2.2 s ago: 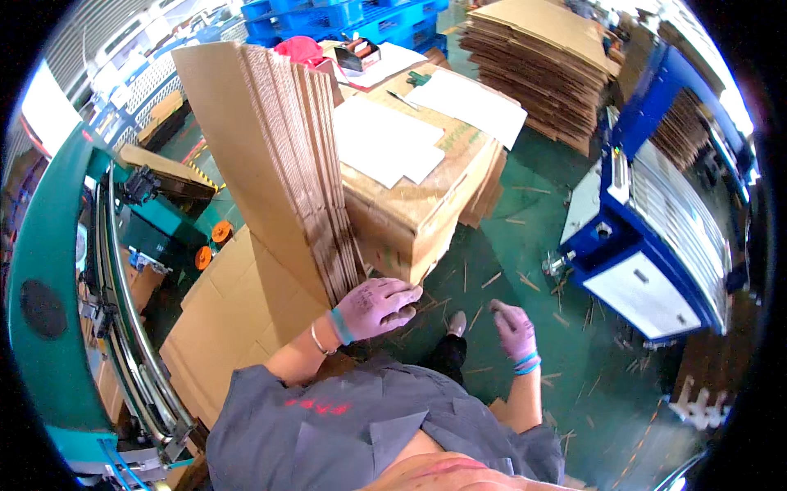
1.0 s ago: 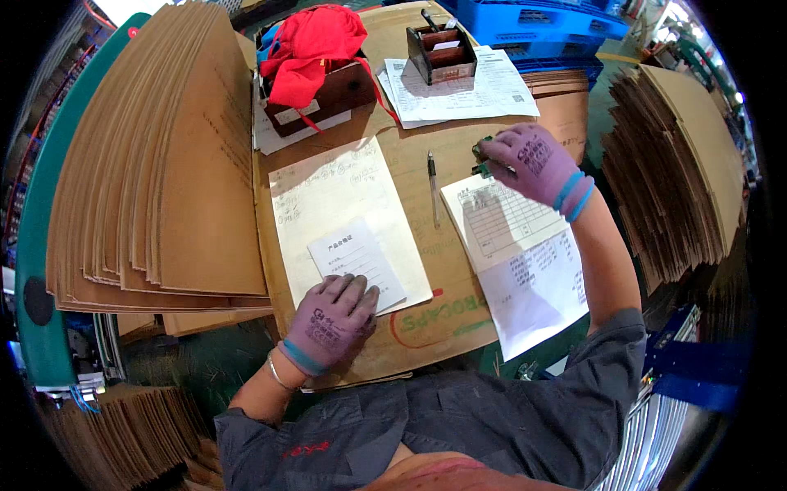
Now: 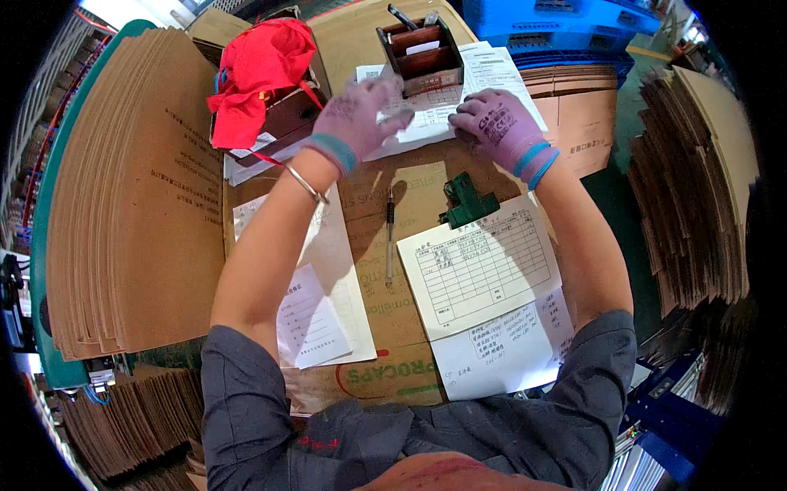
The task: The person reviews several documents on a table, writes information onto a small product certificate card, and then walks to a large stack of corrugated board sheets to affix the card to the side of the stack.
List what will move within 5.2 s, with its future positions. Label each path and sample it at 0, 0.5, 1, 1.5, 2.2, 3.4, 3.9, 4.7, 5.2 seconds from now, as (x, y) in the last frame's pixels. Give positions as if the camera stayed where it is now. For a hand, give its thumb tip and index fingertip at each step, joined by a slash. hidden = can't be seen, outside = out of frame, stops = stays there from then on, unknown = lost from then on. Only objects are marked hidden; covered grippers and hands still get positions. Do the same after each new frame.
printed production order sheet with QR codes: hidden (420, 122) (420, 122) (420, 122) (420, 122) (420, 122) (420, 122) (422, 110) (376, 230)
white printed paper form: (449, 104) (435, 94) (437, 86) (427, 81) (423, 82) (420, 66) (416, 62) (411, 67) (395, 92)
left hand: (405, 117)/(394, 82) (388, 113)/(381, 84) (364, 170)/(370, 151) (375, 175)/(380, 158) (372, 181)/(379, 160) (371, 192)/(378, 171) (381, 199)/(393, 167) (392, 167)/(397, 149) (320, 324)/(330, 294)
right hand: (468, 134)/(461, 123) (463, 86)/(461, 78) (451, 78)/(437, 51) (455, 77)/(444, 59) (459, 79)/(450, 65) (469, 57)/(463, 44) (468, 56)/(463, 42) (460, 61)/(454, 50) (447, 72)/(447, 74)

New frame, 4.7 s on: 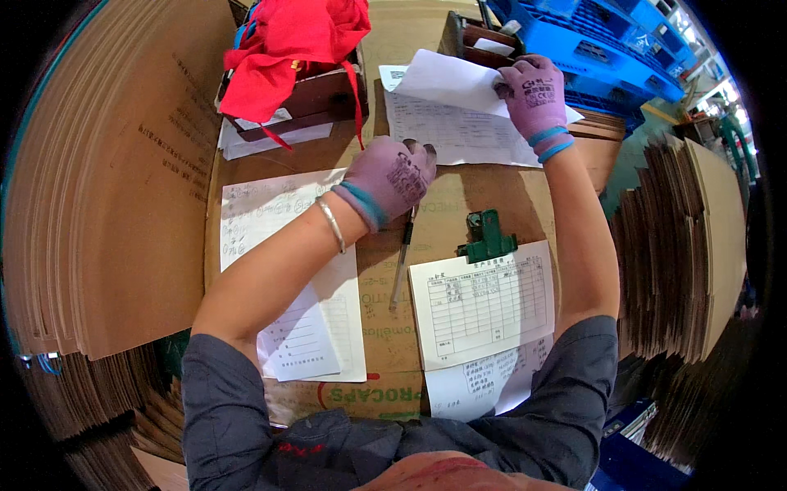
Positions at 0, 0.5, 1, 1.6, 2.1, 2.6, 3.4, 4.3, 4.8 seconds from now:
printed production order sheet with QR codes: (461, 129) (410, 263) (412, 261) (412, 266) (417, 286) (354, 347) (344, 194) (368, 186) (371, 178)
white printed paper form: (471, 83) (444, 104) (508, 90) (527, 182) stops
clear pen with black grip: (402, 258) (402, 258) (402, 258) (402, 258) (402, 258) (447, 208) (598, 248) (454, 319) (408, 327)
small white certificate card pad: (303, 338) (303, 338) (303, 338) (303, 338) (303, 338) (303, 338) (303, 338) (303, 338) (336, 312)
left hand: (410, 178)/(418, 159) (313, 343)/(330, 313) (318, 352)/(332, 319) (330, 243)/(295, 178) (323, 233)/(302, 160) (247, 320)/(249, 299) (239, 219)/(249, 211) (269, 200)/(274, 185) (274, 196)/(279, 182)
right hand: (503, 85)/(501, 73) (485, 92)/(484, 94) (532, 72)/(527, 46) (548, 180)/(531, 149) (519, 209)/(510, 178) (464, 179)/(454, 176) (597, 205)/(594, 184) (482, 311)/(443, 246) (364, 349)/(357, 298)

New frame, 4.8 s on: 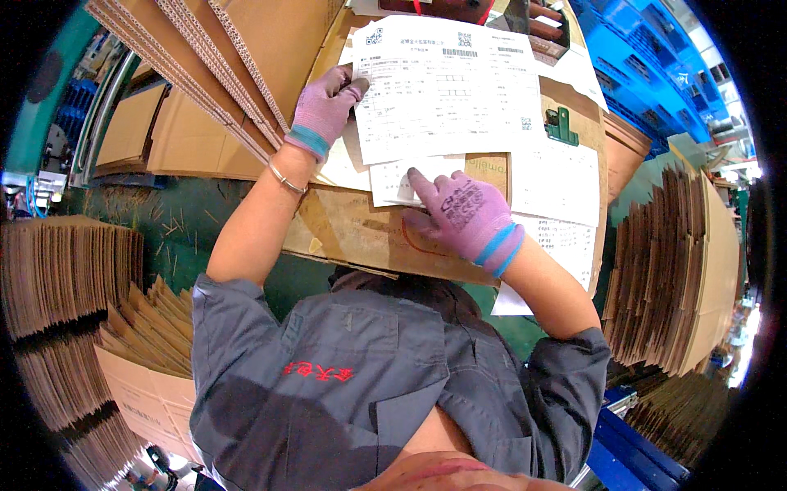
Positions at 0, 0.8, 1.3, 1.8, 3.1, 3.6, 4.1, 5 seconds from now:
printed production order sheet with QR codes: (445, 88) (446, 85) (441, 85) (438, 108) stops
clear pen with black grip: (492, 164) (434, 182) (408, 249) (574, 234) (544, 283) (529, 276) (545, 247) (532, 240)
small white certificate card pad: (403, 182) (414, 222) (420, 231) (502, 185) (493, 221) (470, 220) (451, 237) (456, 225)
left hand: (365, 83)/(366, 77) (361, 84)/(359, 78) (362, 82)/(356, 72) (394, 193)/(398, 146) (435, 272)/(457, 239) (477, 292)/(484, 222) (423, 279)/(450, 266) (414, 295)/(443, 274)
right hand: (418, 224)/(421, 175) (456, 196)/(439, 185) (427, 286)/(404, 256) (522, 216)/(539, 187) (504, 253)/(516, 219) (495, 268)/(503, 236) (538, 237)/(523, 222) (514, 227)/(510, 217)

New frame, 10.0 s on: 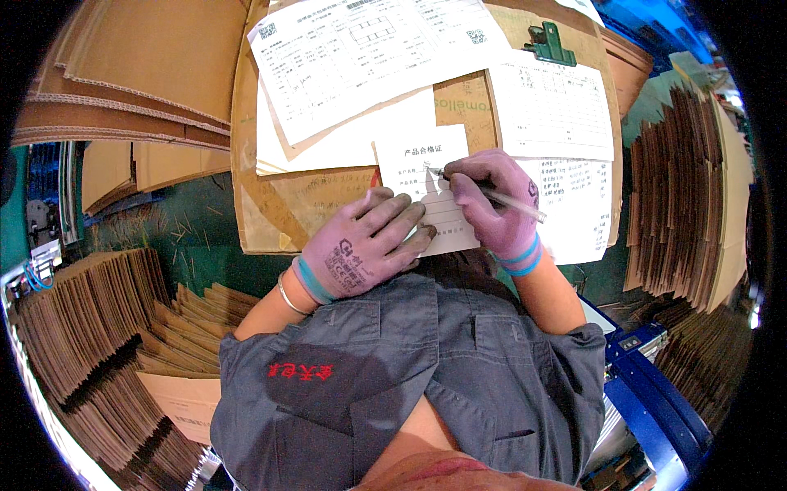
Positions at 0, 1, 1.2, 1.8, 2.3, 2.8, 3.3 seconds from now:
clear pen with black grip: (489, 193) (501, 190) (500, 192) (500, 192) (503, 192) (505, 194) (524, 210)
right hand: (454, 182)/(456, 175) (468, 175)/(468, 166) (467, 175)/(467, 168) (468, 178)/(468, 171) (472, 174)/(470, 166) (471, 180)/(471, 171) (489, 192)/(488, 180)

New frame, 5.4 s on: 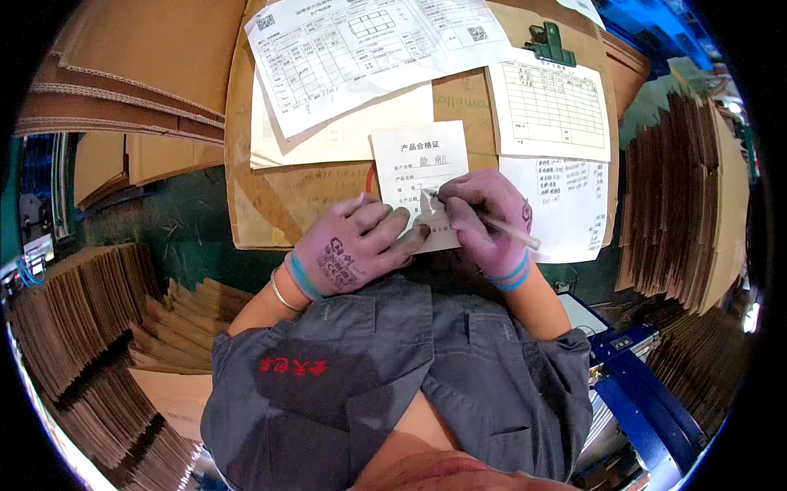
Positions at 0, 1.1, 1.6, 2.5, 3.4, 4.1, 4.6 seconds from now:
clear pen with black grip: (483, 218) (494, 214) (490, 219) (495, 217) (504, 212) (501, 211) (508, 214)
right hand: (450, 206)/(452, 193) (462, 204)/(465, 195) (461, 207)/(463, 197) (463, 200)/(466, 191) (474, 197)/(474, 189) stops

